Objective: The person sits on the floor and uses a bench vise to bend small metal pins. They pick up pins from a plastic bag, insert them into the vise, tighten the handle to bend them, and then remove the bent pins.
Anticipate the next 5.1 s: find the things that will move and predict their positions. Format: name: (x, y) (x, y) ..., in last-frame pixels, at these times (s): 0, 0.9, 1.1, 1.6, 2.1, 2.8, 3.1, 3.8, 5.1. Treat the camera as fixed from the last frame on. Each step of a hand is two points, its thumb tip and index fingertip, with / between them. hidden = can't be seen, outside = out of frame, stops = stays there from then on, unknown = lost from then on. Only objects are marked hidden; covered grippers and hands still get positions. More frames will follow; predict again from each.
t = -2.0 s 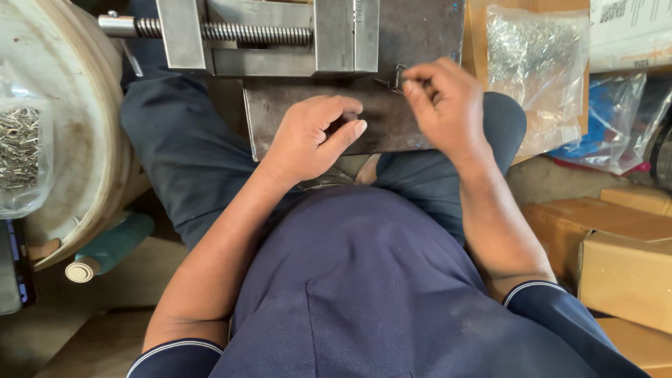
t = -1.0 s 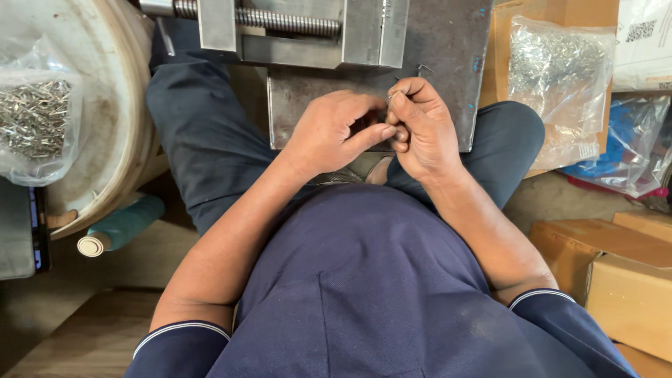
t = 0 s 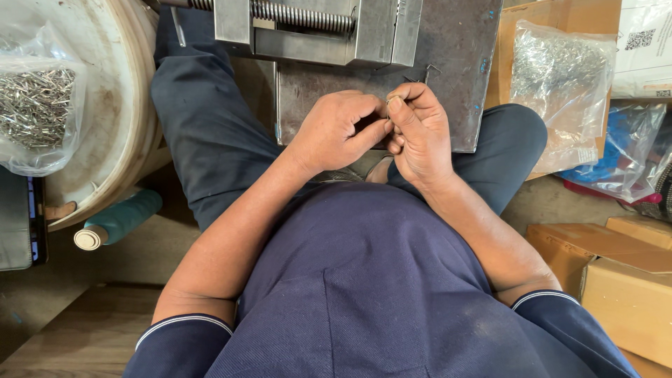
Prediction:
small metal pin: (388, 102) (408, 28) (404, 17) hidden hidden hidden hidden hidden hidden
small metal pin: hidden hidden hidden hidden (427, 92) (415, 103) (390, 107) (403, 23) hidden
right hand: (398, 101)/(399, 99) (423, 28)/(428, 25) (415, 17)/(420, 14) (427, 28)/(428, 17) (433, 96)/(435, 88) (425, 100)/(426, 95) (402, 107)/(402, 104) (416, 22)/(422, 21) (437, 77)/(440, 70)

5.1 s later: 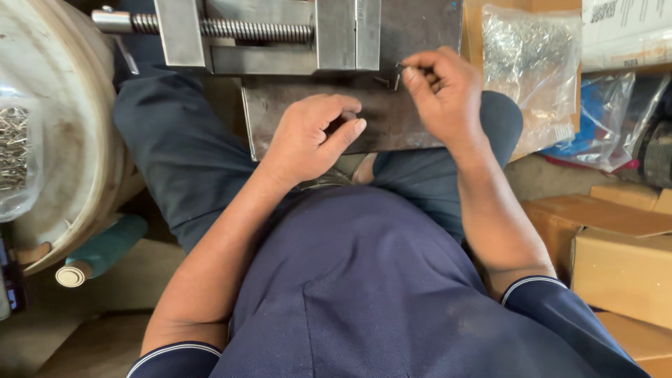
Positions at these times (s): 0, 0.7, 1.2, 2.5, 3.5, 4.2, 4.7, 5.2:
small metal pin: hidden hidden (395, 113) (380, 76) (364, 37) hidden hidden hidden
small metal pin: (382, 81) (382, 81) (382, 81) hidden hidden (380, 117) (371, 120) (365, 99)
left hand: (360, 125)/(355, 109) (361, 124)/(356, 110) (363, 124)/(358, 112) (359, 125)/(357, 109) (367, 138)/(362, 126) (362, 124)/(356, 112) (361, 131)/(362, 113) (358, 133)/(355, 115)
right hand: (406, 70)/(409, 63) (400, 109)/(399, 100) (390, 114)/(391, 106) (382, 84)/(386, 79) (380, 44)/(382, 33) (386, 118)/(383, 109) (384, 117)/(381, 116) (383, 96)/(388, 94)

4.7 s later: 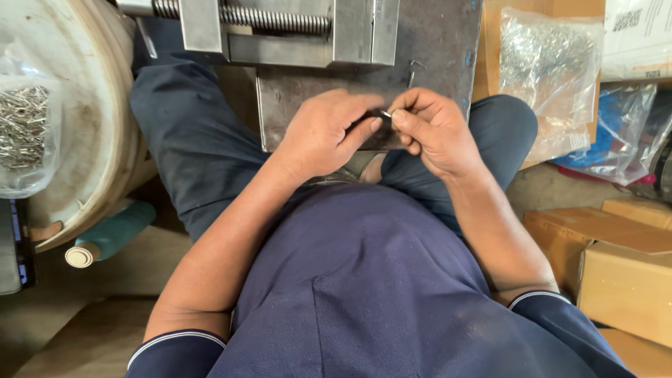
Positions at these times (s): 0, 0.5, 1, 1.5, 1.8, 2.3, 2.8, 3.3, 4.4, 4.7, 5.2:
small metal pin: (386, 113) (395, 88) (382, 24) hidden hidden hidden hidden hidden hidden hidden hidden
small metal pin: (412, 79) (412, 79) (412, 79) (412, 79) (412, 79) (415, 83) (405, 95) (377, 116) (378, 34) (377, 32) hidden
left hand: (375, 126)/(377, 108) (372, 127)/(369, 109) (373, 132)/(368, 116) (373, 128)/(368, 114) (373, 124)/(368, 110) (376, 122)/(371, 110) (378, 125)/(375, 103) (375, 126)/(369, 125) (373, 130)/(369, 118) stops
right hand: (398, 114)/(395, 113) (400, 92)/(405, 89) (395, 22)/(400, 16) (401, 25)/(404, 12) (437, 68)/(440, 61) (416, 97)/(420, 90) (409, 100)/(414, 102) (385, 120)/(384, 114) (385, 35)/(390, 34) (383, 34)/(388, 30) (432, 33)/(434, 25)

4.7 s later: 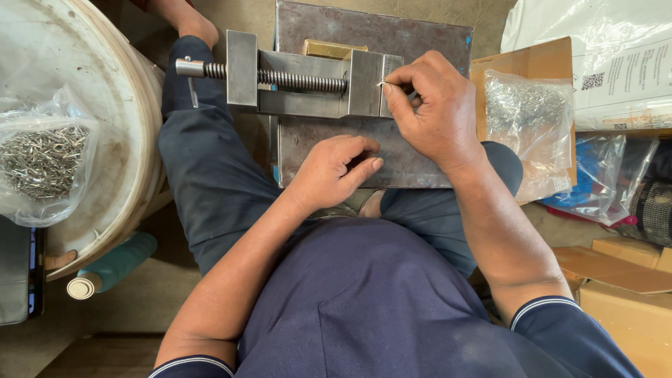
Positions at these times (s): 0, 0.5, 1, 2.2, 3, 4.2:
small metal pin: hidden hidden (415, 115) (381, 155) (385, 86) hidden
left hand: (379, 165)/(375, 154) (377, 164)/(374, 152) (378, 163)/(375, 151) (376, 162)/(356, 167) (376, 166)/(368, 159) (374, 164)/(368, 156)
right hand: (387, 85)/(391, 82) (427, 84)/(429, 78) (417, 125)/(419, 118) (387, 157)/(387, 149) (393, 86)/(398, 83) (428, 94)/(427, 87)

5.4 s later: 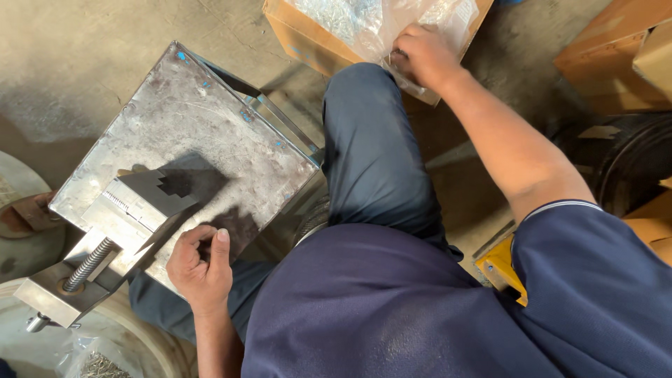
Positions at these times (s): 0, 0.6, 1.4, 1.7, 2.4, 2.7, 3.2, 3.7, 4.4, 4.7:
handful of metal pins: hidden (394, 59) (399, 37) (419, 31) (434, 26) outside (269, 120) (216, 143) (202, 158) (197, 160)
right hand: (395, 56)/(398, 46) (399, 66)/(397, 56) (396, 33)/(397, 24) (423, 14)/(420, 15) outside/(442, 6) outside (249, 86)/(261, 110) (191, 107)/(200, 120) (196, 144)/(194, 142) (203, 168)/(191, 161)

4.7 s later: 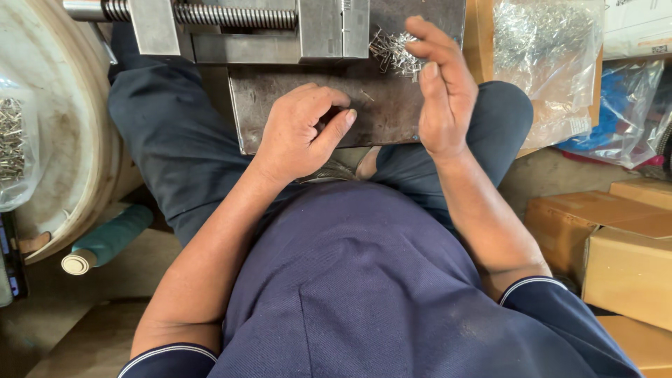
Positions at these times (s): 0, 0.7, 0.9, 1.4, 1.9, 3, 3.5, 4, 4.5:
small metal pin: (368, 96) (359, 101) (352, 115) (351, 107) (360, 79) hidden hidden hidden hidden
small metal pin: hidden hidden hidden hidden hidden hidden (413, 61) (410, 57) (403, 70)
left hand: (351, 116)/(345, 109) (352, 122)/(345, 103) (357, 131)/(350, 109) (357, 128)/(349, 116) (350, 120)/(348, 105) (348, 110)/(340, 103) (355, 90)/(340, 81) (367, 86)/(346, 73) (358, 100)/(343, 88)
right hand: (422, 65)/(409, 48) (362, 97)/(366, 92) (364, 101)/(364, 98) (360, 99)/(364, 99) (374, 77)/(380, 74) (428, 79)/(430, 66) (413, 67)/(417, 62) (418, 62)/(420, 52) (403, 78)/(411, 77)

